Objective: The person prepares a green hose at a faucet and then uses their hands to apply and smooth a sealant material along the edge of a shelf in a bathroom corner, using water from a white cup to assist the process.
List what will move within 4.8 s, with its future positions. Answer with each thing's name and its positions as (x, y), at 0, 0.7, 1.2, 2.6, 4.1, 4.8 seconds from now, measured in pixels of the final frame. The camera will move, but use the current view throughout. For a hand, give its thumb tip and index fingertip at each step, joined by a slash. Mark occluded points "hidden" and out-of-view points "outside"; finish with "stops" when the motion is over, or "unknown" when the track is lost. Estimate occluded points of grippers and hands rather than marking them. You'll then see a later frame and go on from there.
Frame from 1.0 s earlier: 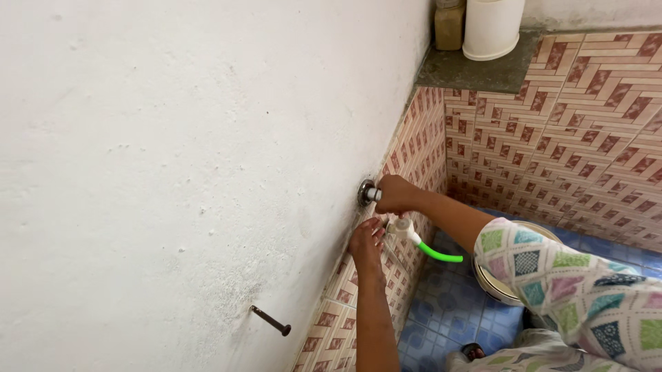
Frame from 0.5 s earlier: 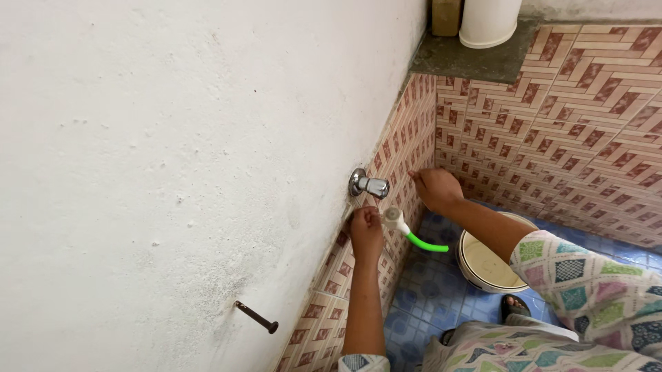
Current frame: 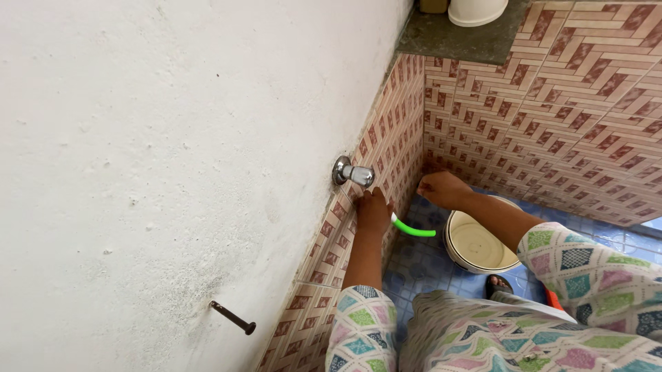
green hose: (413, 230) (413, 230) (413, 230) (427, 223) hidden hidden
left hand: (391, 202)/(376, 196) (333, 199)/(336, 190) (348, 203)/(348, 206) (383, 193)/(378, 188) (394, 181)/(385, 184) (402, 176)/(393, 181)
right hand: (417, 191)/(422, 190) (341, 189)/(347, 173) (397, 174)/(405, 182) (384, 221)/(381, 212) (393, 217)/(395, 213) (399, 218)/(394, 208)

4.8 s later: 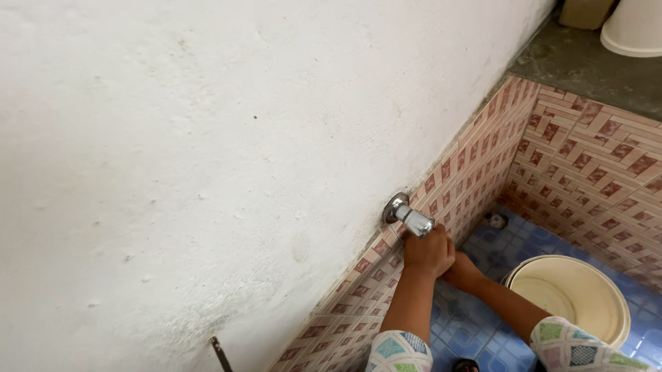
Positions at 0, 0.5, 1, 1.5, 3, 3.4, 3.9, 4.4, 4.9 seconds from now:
left hand: (450, 238)/(439, 238) (415, 287)/(402, 263) (415, 274)/(400, 235) (403, 275)/(392, 243) (418, 310)/(391, 268) (394, 313)/(366, 273) (402, 313)/(378, 273) (424, 316)/(406, 270) (425, 317)/(405, 271)
right hand: (431, 274)/(429, 260) (463, 265)/(471, 242) (427, 261)/(412, 219) (458, 234)/(478, 197) (567, 289)/(576, 231) (537, 273)/(532, 217) (511, 273)/(501, 218) (513, 275)/(503, 223) (514, 277)/(501, 225)

